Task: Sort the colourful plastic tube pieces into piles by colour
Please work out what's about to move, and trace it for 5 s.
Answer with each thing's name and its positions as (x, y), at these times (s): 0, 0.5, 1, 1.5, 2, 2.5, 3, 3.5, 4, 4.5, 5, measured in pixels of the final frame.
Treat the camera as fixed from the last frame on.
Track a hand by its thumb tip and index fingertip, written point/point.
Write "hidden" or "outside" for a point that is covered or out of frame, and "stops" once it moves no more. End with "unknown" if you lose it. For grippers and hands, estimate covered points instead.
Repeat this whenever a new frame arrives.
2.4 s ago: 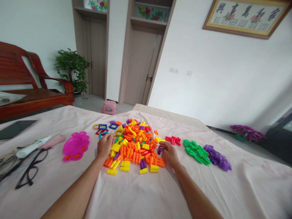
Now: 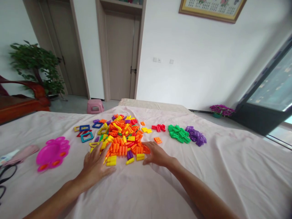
orange triple tube piece: (158, 141) (158, 141) (158, 141) (151, 143) (145, 146) (138, 148) (137, 149) (148, 142) (166, 142) stops
left hand: (113, 165)/(110, 144) (118, 135)/(121, 130) (96, 135)/(97, 133) (100, 135)/(101, 134) (102, 134)/(103, 133) stops
right hand: (143, 164)/(141, 144) (139, 141)/(136, 134) (141, 150)/(135, 147) (150, 139)/(146, 133) (139, 150)/(134, 137) (140, 143)/(136, 140) (139, 148)/(136, 142) (148, 146)/(147, 139) (167, 145)/(167, 141) (141, 152)/(136, 145) (137, 150)/(134, 145)

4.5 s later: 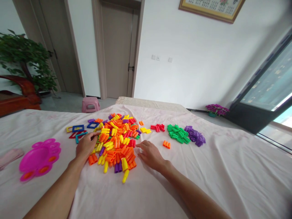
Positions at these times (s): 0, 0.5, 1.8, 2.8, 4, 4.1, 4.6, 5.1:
orange double tube piece: hidden (134, 149) (162, 139) stops
green tube piece: hidden hidden (138, 138) (138, 138) (138, 133) (139, 132) (175, 125) (182, 128)
right hand: (140, 154)/(134, 147) (136, 152)/(133, 147) (157, 129)/(161, 121) (154, 125)/(153, 124) (140, 136)/(139, 132) (141, 134)/(140, 131) (177, 126)/(177, 122) (182, 127)/(183, 127)

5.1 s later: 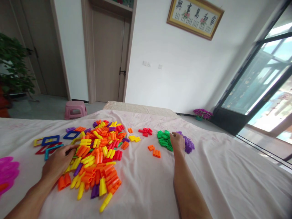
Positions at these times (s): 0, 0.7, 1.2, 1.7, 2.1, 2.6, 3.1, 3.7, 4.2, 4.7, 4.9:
green tube piece: (120, 144) (122, 143) (121, 147) (123, 147) (137, 135) (156, 132) (123, 147) (167, 131) (170, 133) hidden hidden
green double tube piece: hidden hidden hidden hidden (133, 133) (152, 129) (116, 146) (111, 147) stops
left hand: (75, 147)/(77, 146) (75, 148)/(79, 145) (75, 147)/(79, 145) (75, 147)/(78, 145) (75, 148)/(79, 146) (75, 144)/(78, 141) (106, 149)/(107, 147) (72, 140)/(76, 140) (73, 143)/(74, 143) (74, 142)/(76, 143) (74, 142)/(77, 142)
right hand: (172, 134)/(173, 133) (121, 145)/(120, 144) (120, 147)/(123, 146) (123, 148)/(125, 147) (139, 135)/(138, 135) (157, 133)/(157, 133) (124, 148)/(124, 148) (169, 131)/(169, 131) (171, 132)/(171, 131) (159, 129)/(157, 127) (136, 134)/(134, 134)

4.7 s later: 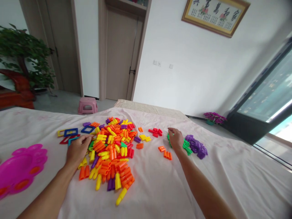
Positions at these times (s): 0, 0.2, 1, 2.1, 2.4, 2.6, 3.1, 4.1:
green double tube piece: (124, 145) (124, 145) (124, 145) (124, 145) (124, 145) (124, 145) (124, 145) (160, 137)
thin green tube piece: hidden hidden (132, 133) (147, 126) (171, 128) (175, 133) hidden hidden
right hand: (170, 131)/(168, 129) (147, 134)/(145, 134) (136, 138)/(132, 134) (150, 128)/(149, 126) (174, 130)/(174, 129) (176, 133)/(176, 132) (150, 136)/(147, 136) (161, 135)/(160, 135)

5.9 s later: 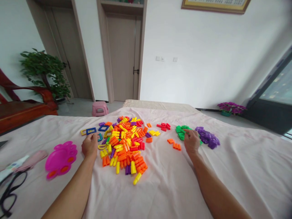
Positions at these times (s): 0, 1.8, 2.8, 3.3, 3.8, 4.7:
orange double tube piece: (171, 141) (161, 141) (157, 153) (155, 159) stops
orange double tube piece: hidden hidden (149, 148) (159, 140) (170, 141) (170, 139)
right hand: (186, 133)/(183, 131) (162, 141)/(162, 141) (158, 150)/(155, 148) (162, 141)/(161, 141) (170, 144)/(168, 143) (151, 139)/(150, 139)

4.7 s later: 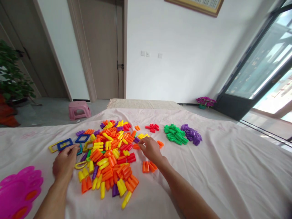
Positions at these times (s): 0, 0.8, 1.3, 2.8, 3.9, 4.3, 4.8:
red tube piece: (131, 158) (146, 136) (157, 131) hidden hidden hidden hidden
orange tube piece: hidden hidden hidden (135, 129) (158, 143) stops
right hand: (140, 145)/(139, 146) (144, 139)/(144, 136) (158, 131)/(159, 129) (139, 131)/(136, 129) (162, 143)/(158, 141) (158, 146)/(155, 143) (137, 148)/(137, 145)

